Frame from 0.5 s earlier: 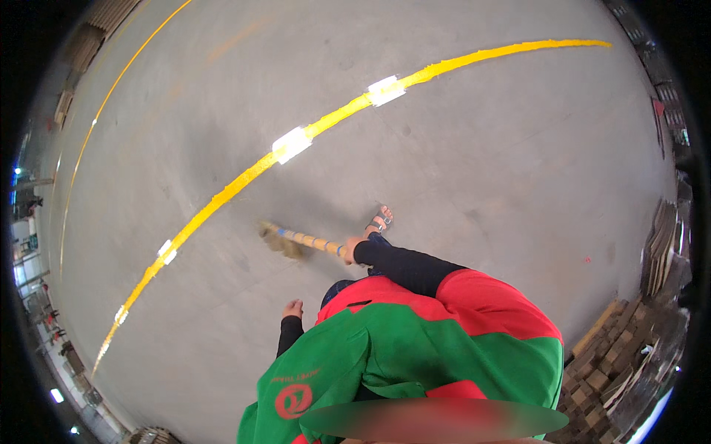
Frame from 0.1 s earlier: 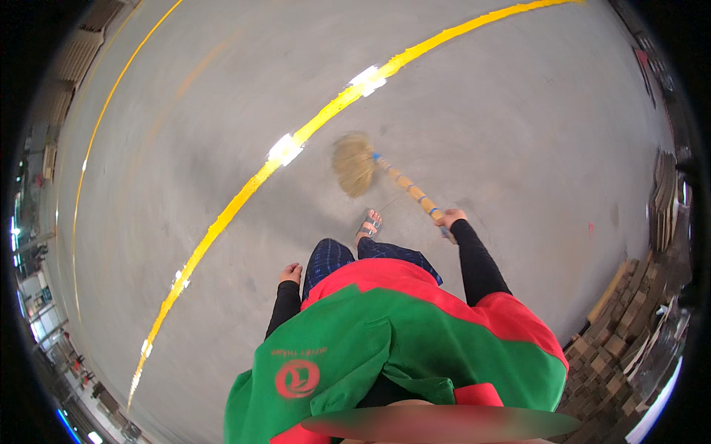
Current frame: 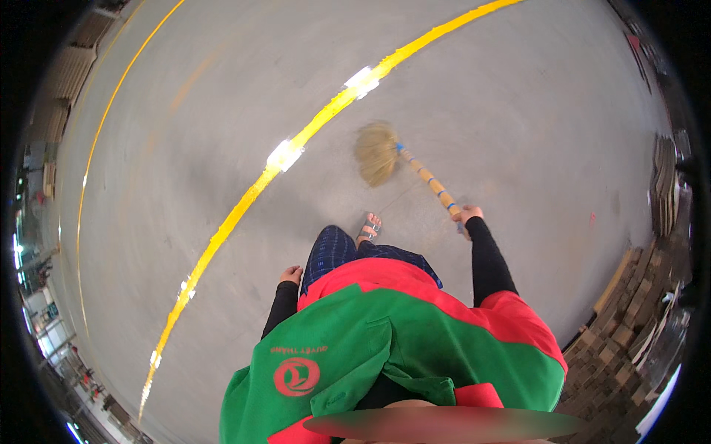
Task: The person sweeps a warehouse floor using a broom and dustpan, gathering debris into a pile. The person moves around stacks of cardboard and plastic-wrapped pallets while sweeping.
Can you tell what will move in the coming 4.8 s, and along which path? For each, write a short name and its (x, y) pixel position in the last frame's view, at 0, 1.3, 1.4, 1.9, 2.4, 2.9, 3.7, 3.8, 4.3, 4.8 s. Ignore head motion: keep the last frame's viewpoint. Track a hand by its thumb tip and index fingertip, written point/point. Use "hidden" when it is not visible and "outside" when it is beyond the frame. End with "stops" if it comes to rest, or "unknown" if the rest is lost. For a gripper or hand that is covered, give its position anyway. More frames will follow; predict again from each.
straw broom with striped handle: (411, 162) (533, 109) (561, 112) (516, 193) (484, 196) (576, 164) (500, 149) (509, 148) (580, 178) (476, 209)
left hand: (299, 267)/(298, 266) (352, 108)/(345, 113) (366, 112)/(355, 115) (465, 74)/(457, 73) (532, 92)/(528, 91) (520, 62)/(514, 60) (533, 78)/(528, 77) (533, 75)/(529, 74) (544, 102)/(540, 103) (554, 124)/(550, 123)
right hand: (452, 218)/(464, 210) (535, 158)/(538, 156) (555, 154)/(556, 151) (474, 255)/(468, 262) (479, 175)/(474, 176) (550, 130)/(547, 135) (491, 116)/(490, 115) (499, 116)/(498, 116) (552, 139)/(548, 147) (470, 131)/(462, 133)

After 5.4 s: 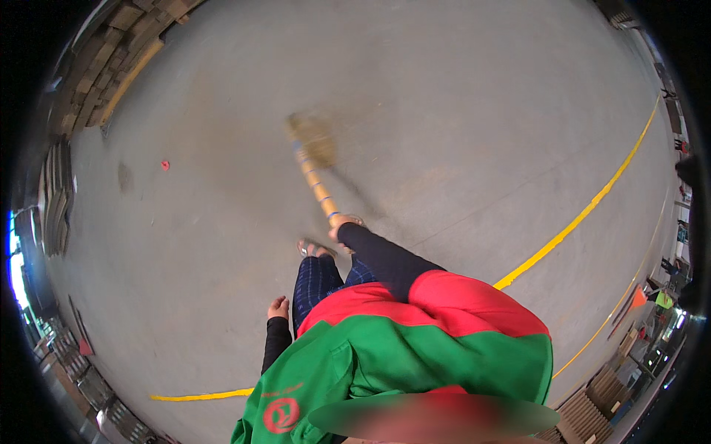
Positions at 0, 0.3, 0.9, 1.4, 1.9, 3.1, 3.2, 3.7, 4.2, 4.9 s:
straw broom with striped handle: (310, 170) (272, 160) (482, 211) (435, 87) (320, 65) (513, 60) (498, 43) outside outside (287, 4)
left hand: (285, 298)/(284, 295) (275, 275)/(274, 274) (269, 126)/(271, 125) (244, 186)/(245, 182) (301, 105)/(299, 106) (323, 45)/(320, 48) (324, 67)/(322, 69) (373, 34)/(366, 38) (389, 79)/(389, 89) (332, 73)/(334, 81)
right hand: (338, 234)/(342, 230) (359, 205)/(361, 195) (436, 226)/(435, 231) (410, 128)/(418, 130) (381, 106)/(380, 106) (491, 73)/(493, 74) (483, 63)/(484, 66) (442, 26)/(441, 27) outside (296, 3)/(297, 2)

